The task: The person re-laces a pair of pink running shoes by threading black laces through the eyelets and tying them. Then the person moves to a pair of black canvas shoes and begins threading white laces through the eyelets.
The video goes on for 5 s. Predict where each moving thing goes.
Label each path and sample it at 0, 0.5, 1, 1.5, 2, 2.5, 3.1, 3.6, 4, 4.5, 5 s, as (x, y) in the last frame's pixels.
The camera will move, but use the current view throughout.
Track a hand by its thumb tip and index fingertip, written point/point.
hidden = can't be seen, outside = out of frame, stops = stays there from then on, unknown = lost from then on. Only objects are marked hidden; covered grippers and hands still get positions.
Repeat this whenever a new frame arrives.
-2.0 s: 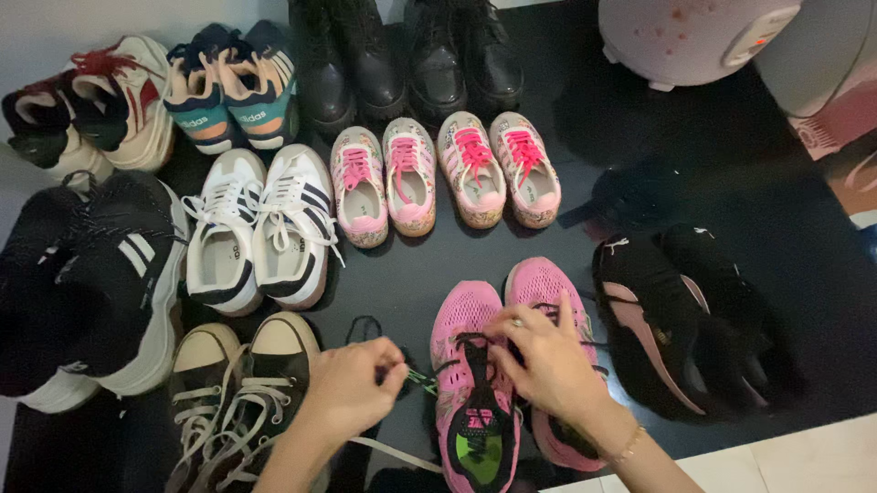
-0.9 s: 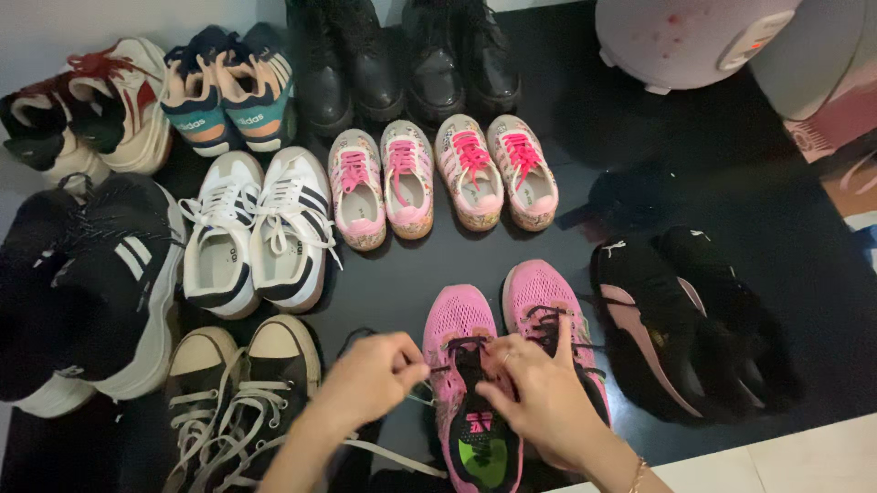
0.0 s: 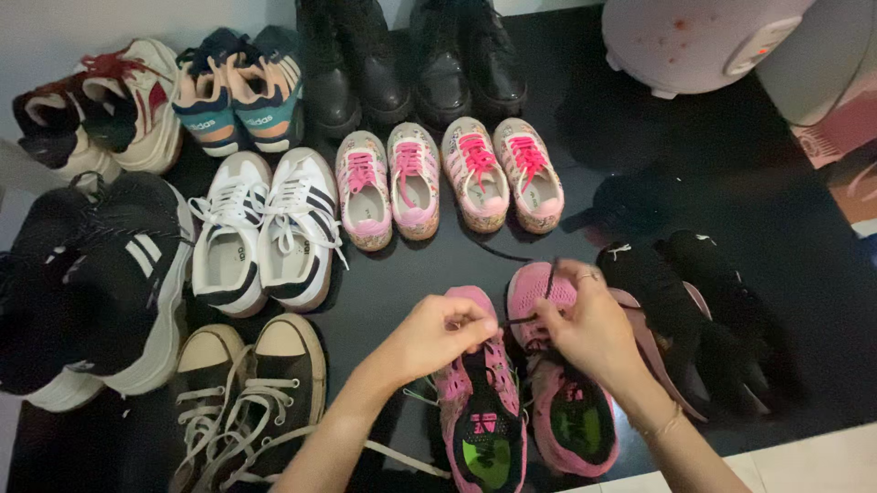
black shoelace: (513, 320) (474, 306) (494, 332) (455, 345) (479, 324) (493, 320) (507, 320) (482, 329) (467, 341) (465, 342) (458, 325)
left hand: (494, 329)/(494, 335) (400, 292)/(412, 301) (478, 331)/(476, 331) (380, 262)/(389, 265) (482, 327)/(466, 333) (479, 311)/(486, 305) (462, 322)/(459, 310) (489, 382)/(477, 378) (485, 377)/(485, 367) (493, 376)/(489, 356) (479, 378)/(477, 370)
right hand: (541, 297)/(561, 265) (548, 332)/(540, 321) (515, 345)/(514, 347) (535, 357)/(527, 353) (517, 318)/(518, 306) (513, 336)/(513, 328) (517, 357)/(524, 356) (518, 361)/(517, 352) (513, 363)/(512, 351) (502, 366)/(498, 355) (491, 376)/(507, 344)

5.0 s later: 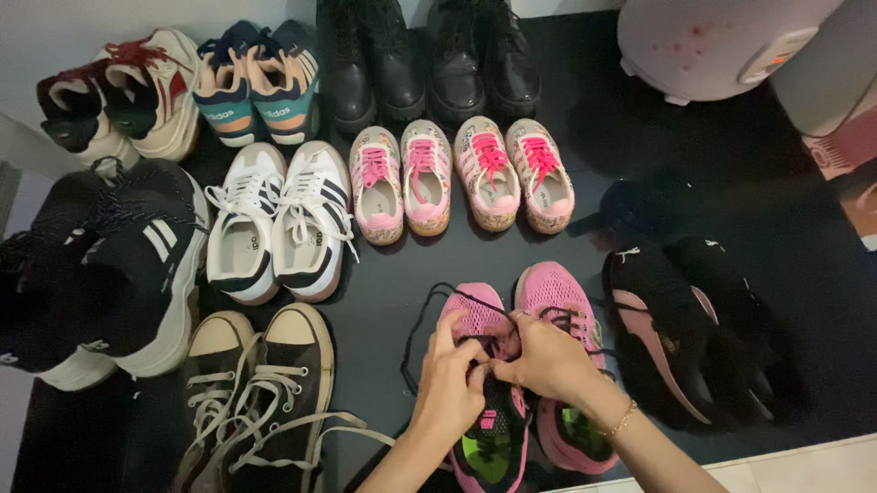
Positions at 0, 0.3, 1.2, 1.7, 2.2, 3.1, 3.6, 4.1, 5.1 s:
black shoelace: (463, 318) (463, 329) (468, 330) (453, 344) (460, 348) (466, 348) (463, 350) (458, 358) (473, 352)
left hand: (482, 370)/(481, 362) (445, 367)/(437, 361) (487, 364)/(481, 353) (424, 362)/(417, 336) (454, 368)/(447, 357) (462, 384)/(458, 376) (455, 374)/(442, 373) (459, 400)/(457, 401) (478, 419)/(482, 380)
right hand: (494, 369)/(511, 338) (502, 364)/(513, 340) (501, 360)/(508, 337) (503, 360)/(518, 349) (509, 352)/(519, 356) (505, 352)/(514, 356) (496, 350)/(507, 350) (482, 415)/(491, 383) (507, 403)/(506, 385)

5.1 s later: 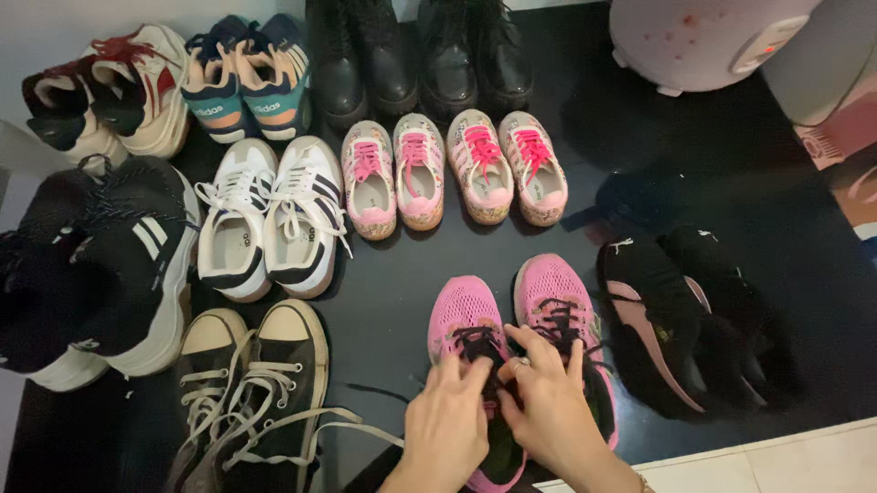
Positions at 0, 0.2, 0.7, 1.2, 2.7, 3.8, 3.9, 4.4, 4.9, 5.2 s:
black shoelace: (471, 345) (475, 342) (468, 338) (446, 341) (450, 380) (472, 371) (473, 373) (464, 396) (466, 372) (473, 369)
left hand: (477, 412)/(480, 373) (472, 409)/(491, 379) (460, 347)/(457, 344) (407, 304)/(421, 313) (431, 389)/(422, 398) (464, 405)/(459, 401) (465, 412)/(463, 407) (463, 439)/(463, 446) (456, 416)/(454, 384) (475, 416)/(473, 410)
right hand: (505, 396)/(504, 378) (510, 400)/(506, 365) (495, 381)/(486, 403) (515, 435)/(533, 437) (480, 393)/(470, 378) (489, 396)/(484, 389) (490, 406)/(487, 388) (479, 422)/(474, 420) (482, 416)/(489, 393) (492, 390)/(497, 393)

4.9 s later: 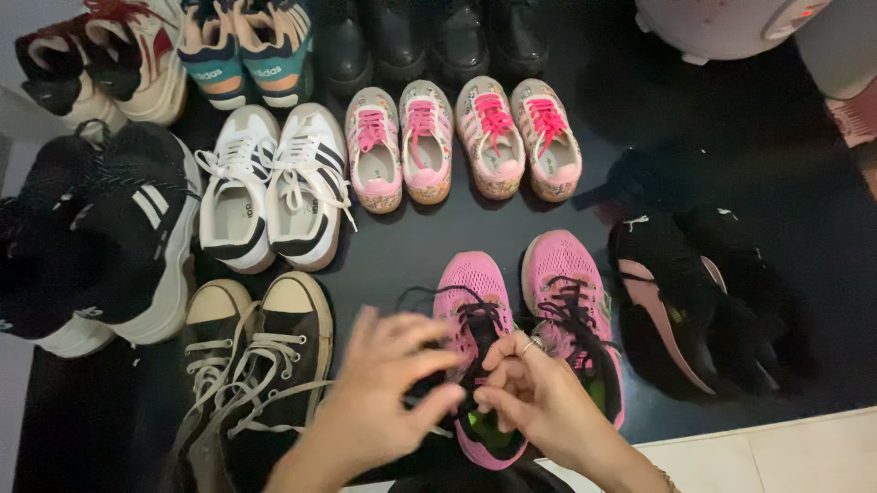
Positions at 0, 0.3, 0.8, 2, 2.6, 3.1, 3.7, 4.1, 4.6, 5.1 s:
black shoelace: (466, 353) (474, 350) (477, 320) (478, 317) (482, 317) (485, 317) (506, 322) (511, 314) (514, 318) (519, 318)
left hand: (455, 398)/(453, 365) (474, 397)/(472, 391) (487, 335)/(483, 327) (486, 330)/(483, 331) (503, 345)/(496, 348) (506, 346)/(499, 349) (478, 369)/(440, 301) (464, 372)/(443, 328) (465, 363)/(450, 360) (459, 361)/(444, 363)
right hand: (481, 398)/(490, 375) (492, 372)/(498, 375) (522, 344)/(523, 343) (512, 366)/(524, 351) (530, 354)/(526, 353) (527, 355)/(521, 353) (563, 331)/(564, 331) (590, 312)/(583, 282) (615, 299)/(617, 274) (598, 309)/(592, 290)

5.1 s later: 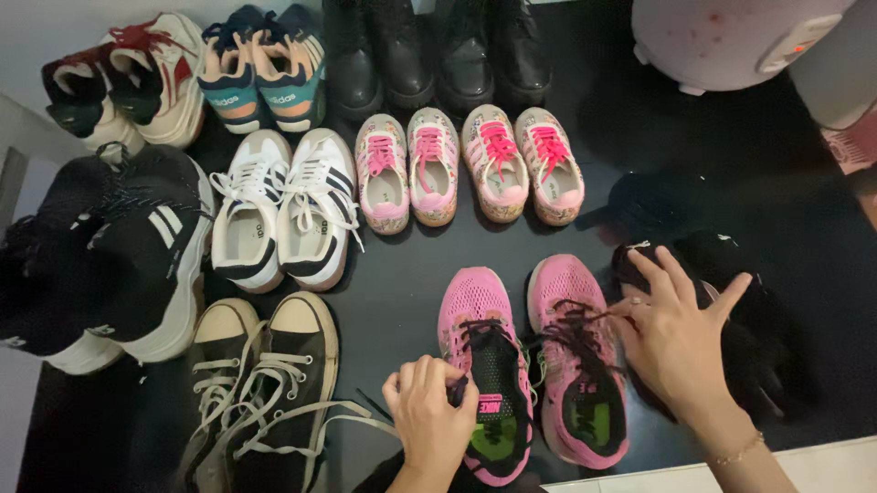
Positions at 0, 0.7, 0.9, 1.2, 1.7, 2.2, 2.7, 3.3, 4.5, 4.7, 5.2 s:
black shoelace: (528, 336) (517, 332) (507, 328) (482, 321) (453, 337) (461, 317) (467, 327) (477, 330) (467, 327) stops
left hand: (469, 379)/(454, 381) (468, 370)/(453, 368) (485, 374)/(468, 340) (493, 322)/(490, 323) (366, 299)/(386, 308) (370, 296)/(390, 296) (434, 316)/(443, 308) (454, 373)/(454, 369) (471, 359)/(463, 350) (464, 356)/(455, 343) (467, 356)/(460, 353)
right hand: (606, 326)/(599, 308) (563, 341)/(565, 332) (538, 333)/(544, 340) (492, 299)/(503, 298) (502, 363)/(506, 353) (518, 328)/(504, 325) (518, 322)/(513, 314) (505, 302)/(501, 299) (488, 358)/(488, 366) stops

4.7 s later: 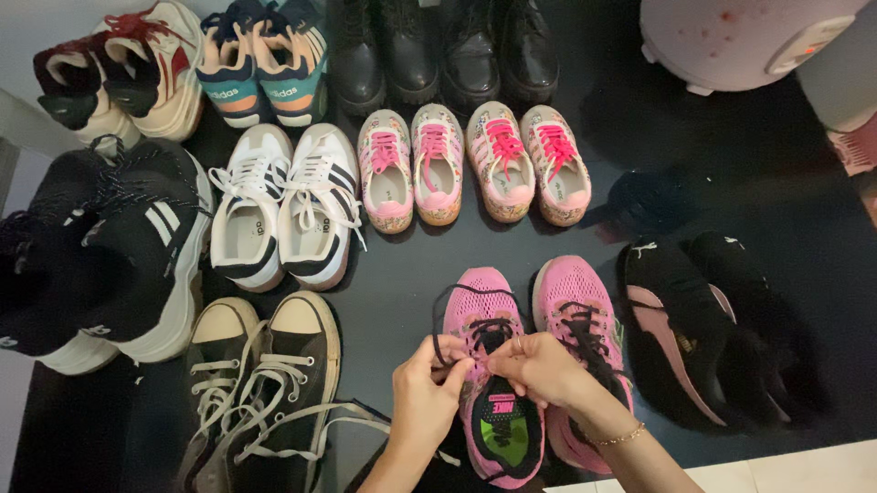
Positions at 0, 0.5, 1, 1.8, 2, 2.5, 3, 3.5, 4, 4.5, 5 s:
black shoelace: (469, 333) (472, 333) (479, 330) (493, 334) (499, 332) (500, 336) (502, 364) (497, 356) (499, 344) (498, 348) (511, 351)
left hand: (468, 362)/(459, 348) (471, 362)/(463, 358) (483, 360)/(474, 355) (489, 380)/(467, 327) (479, 379)/(457, 320) (486, 377)/(459, 322) (472, 372)/(451, 324) (478, 370)/(465, 335) (476, 371)/(460, 334) (480, 379)/(456, 338) (486, 389)/(500, 345)
right hand: (490, 363)/(493, 372) (496, 360)/(491, 366) (490, 364)/(482, 368) (510, 369)/(510, 369) (527, 394)/(529, 384) (494, 377)/(499, 366) (545, 439)/(546, 427) (513, 417)/(514, 402) (534, 371)/(536, 355) (516, 388)/(527, 358) (544, 387)/(552, 377)

